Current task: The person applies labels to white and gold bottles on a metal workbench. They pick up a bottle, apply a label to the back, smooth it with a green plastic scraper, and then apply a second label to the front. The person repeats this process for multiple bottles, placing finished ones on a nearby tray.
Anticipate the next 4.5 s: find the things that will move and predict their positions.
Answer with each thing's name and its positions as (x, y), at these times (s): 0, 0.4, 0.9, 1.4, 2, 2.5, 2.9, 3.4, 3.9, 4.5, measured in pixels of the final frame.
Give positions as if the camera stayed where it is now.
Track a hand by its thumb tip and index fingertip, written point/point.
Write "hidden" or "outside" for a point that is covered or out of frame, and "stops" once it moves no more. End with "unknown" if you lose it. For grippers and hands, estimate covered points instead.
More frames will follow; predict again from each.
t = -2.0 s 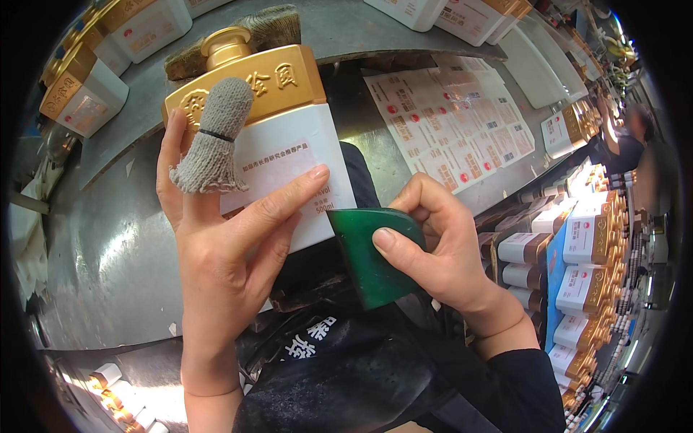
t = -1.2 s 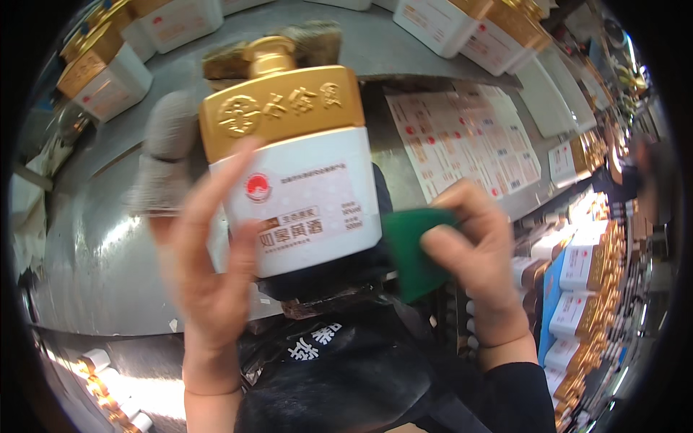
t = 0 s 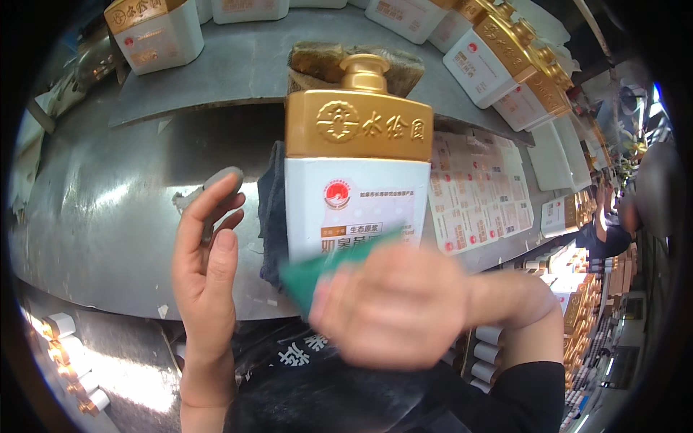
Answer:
white and gold bottle: (357, 173) (357, 173) (357, 173) (357, 173) (357, 173) (357, 173) (357, 173) (357, 173) (357, 173) (358, 158)
green plastic scraper: (325, 276) (314, 291) (302, 308) (423, 261) (473, 168) (506, 242) (536, 249) (450, 174) (451, 169) (453, 168)
small clear neck label: hidden hidden hidden hidden hidden (477, 196) (470, 156) (371, 89) (363, 86) (365, 93)
left hand: (234, 230)/(230, 177) (213, 232)/(213, 186) (213, 231)/(213, 182) (215, 260)/(205, 197) (211, 243)/(206, 206) (348, 227)/(334, 171) (433, 171)/(395, 186) (330, 108)/(318, 109) (336, 78)/(310, 69) (349, 106)/(321, 86)
right hand: (364, 269)/(338, 278) (401, 237)/(398, 231) (356, 307)/(349, 303) (437, 268)/(435, 247) (460, 140)/(461, 137) (478, 193)/(474, 196) (490, 159)/(464, 164) (393, 105)/(399, 105) (387, 98)/(394, 103) (383, 103)/(391, 111)

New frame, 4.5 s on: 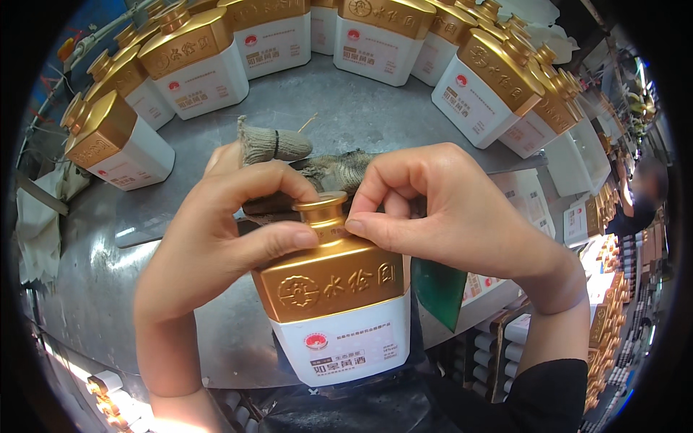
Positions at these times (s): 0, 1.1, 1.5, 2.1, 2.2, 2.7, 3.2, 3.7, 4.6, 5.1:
white and gold bottle: (336, 298) (336, 298) (337, 298) (341, 303) (341, 303) (341, 303) (341, 303) (341, 303) (160, 375) (185, 96)
green plastic scraper: (439, 288) (446, 245) (445, 244) (488, 235) (495, 256) (501, 295) (505, 302) (515, 286) (385, 142) (263, 54)
left hand: (319, 245)/(291, 211) (310, 244)/(305, 207) (311, 245)/(303, 206) (265, 237)/(278, 184) (272, 247)/(281, 211) (338, 267)/(332, 221) (371, 265)/(358, 214) (301, 261)/(316, 223) (183, 372)/(202, 339) (169, 360)/(191, 342)
right hand: (359, 224)/(370, 225) (349, 226)/(344, 192) (354, 222)/(346, 194) (414, 171)/(402, 149) (440, 189)/(427, 170) (463, 244)/(449, 219) (467, 255)/(457, 232) (485, 237)/(477, 224) unknown

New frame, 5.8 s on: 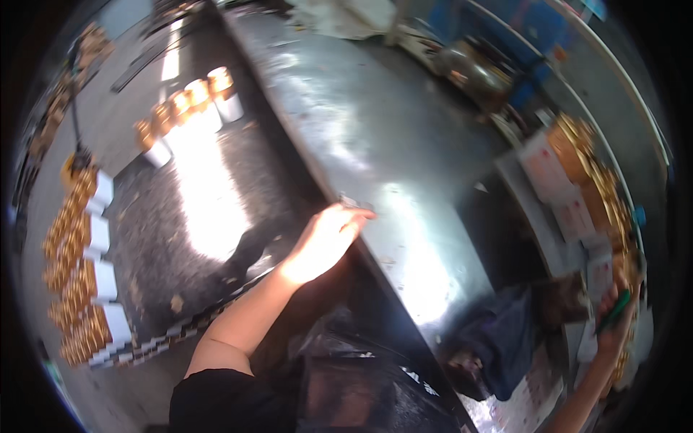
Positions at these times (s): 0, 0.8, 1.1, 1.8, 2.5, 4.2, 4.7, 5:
green plastic scraper: (614, 311) hidden hidden (519, 377) (516, 395) (534, 423) (554, 398) (525, 371)
white and gold bottle: (153, 144) (142, 152) (146, 214) (550, 325) (540, 306) (542, 310) (538, 307) (545, 307)
clear label with barcode: hidden hidden hidden hidden hidden (541, 407) (557, 343) (537, 323)
left hand: (353, 223)/(363, 218) (143, 143)/(136, 145) (164, 195)/(160, 192) (539, 309)/(528, 269) (531, 289)/(517, 258) (544, 297)/(555, 271) (501, 337)/(547, 281) (528, 326)/(545, 270)
right hand: (631, 280)/(615, 269) (588, 390)/(589, 376) (587, 352)/(585, 336) (537, 331)/(524, 324) (538, 361)/(531, 360) (557, 408)/(556, 412) (574, 353)/(567, 352) (549, 332)/(549, 335)

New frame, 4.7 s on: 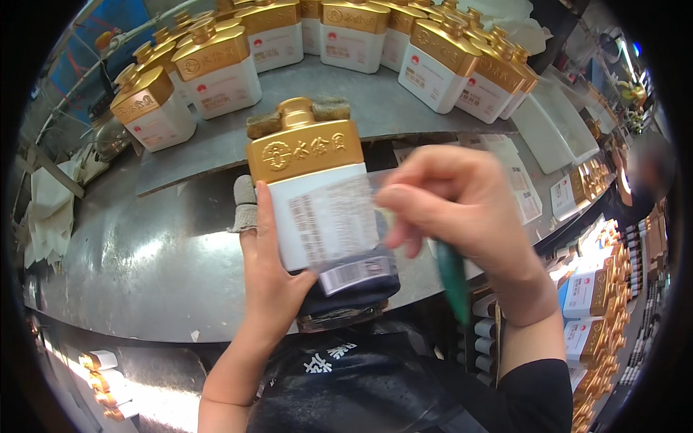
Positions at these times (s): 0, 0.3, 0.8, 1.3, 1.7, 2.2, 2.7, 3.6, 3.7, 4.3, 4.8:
green plastic scraper: (452, 276) (385, 263) (396, 252) (399, 260) (401, 253) (403, 255) (401, 252) (403, 258) stops
clear label with barcode: (338, 233) (317, 218) stops
left hand: (325, 260)/(262, 183) (308, 239)/(249, 178) (292, 194)/(248, 147) (308, 231)/(250, 164) (301, 225)/(250, 165) (300, 229)/(254, 167) (308, 238)/(252, 169) (308, 244)/(254, 176) (308, 244)/(254, 176) (315, 249)/(257, 178) (313, 249)/(256, 179)
right hand: (393, 194)/(389, 201) (353, 195)/(363, 191) (346, 200)/(370, 141) (351, 219)/(371, 142) (350, 200)/(369, 144) (353, 208)/(370, 144) (350, 206)/(367, 147) (350, 219)/(366, 148) stops

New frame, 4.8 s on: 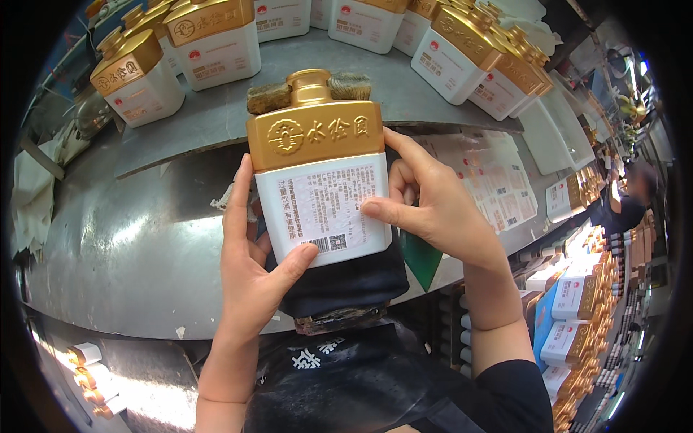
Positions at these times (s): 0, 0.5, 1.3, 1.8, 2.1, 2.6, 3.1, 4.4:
green plastic scraper: (420, 255) (363, 213) (345, 125) (246, 209) (336, 70) (426, 119) (498, 191) (448, 289)
white and gold bottle: (321, 176) (314, 179) (317, 178) (317, 178) (317, 178) (303, 182) (290, 193) (313, 178)
left hand: (319, 246)/(251, 160) (320, 251)/(250, 163) (227, 225)/(233, 190) (221, 240)/(225, 207) (285, 269)/(248, 202) (319, 267)/(332, 221) (199, 246)/(179, 213) (341, 265)/(270, 172)
right hand: (365, 208)/(378, 135) (376, 189)/(358, 145) (376, 176)/(363, 163) (316, 234)/(304, 225) (299, 62)/(300, 58) (338, 53)/(319, 56) (486, 161)/(481, 154) (396, 203)/(388, 205)

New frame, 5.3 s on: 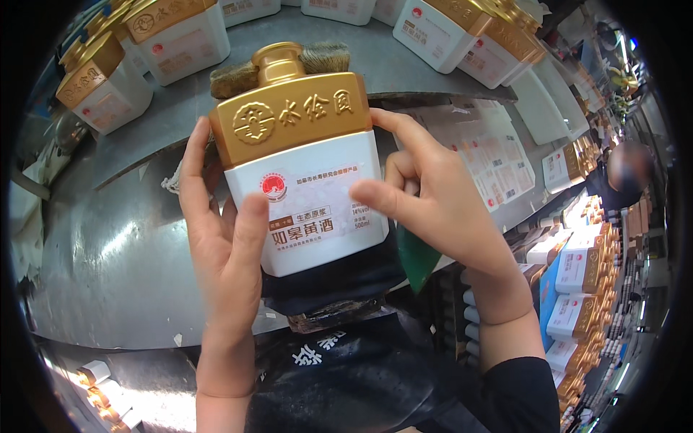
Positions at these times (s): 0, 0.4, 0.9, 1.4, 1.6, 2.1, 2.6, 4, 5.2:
green plastic scraper: (417, 258) (413, 259) (411, 257) (406, 267) (398, 264) (397, 262) (396, 263) (402, 253) (440, 187)
white and gold bottle: (301, 168) (299, 165) (299, 163) (291, 157) (290, 158) (291, 158) hidden (292, 160) (292, 160)
left hand: (275, 189)/(204, 125) (298, 217)/(217, 132) (282, 214)/(210, 133) (275, 219)/(291, 179) (272, 219)/(289, 177) (276, 224)/(288, 178) unknown
right hand: (351, 196)/(373, 120) (356, 211)/(370, 119) (368, 191)/(369, 129) (412, 245)/(420, 233) (401, 246)/(411, 236) (400, 245)/(410, 237) (397, 242)/(409, 235) (367, 212)/(343, 151) (448, 163)/(421, 155)

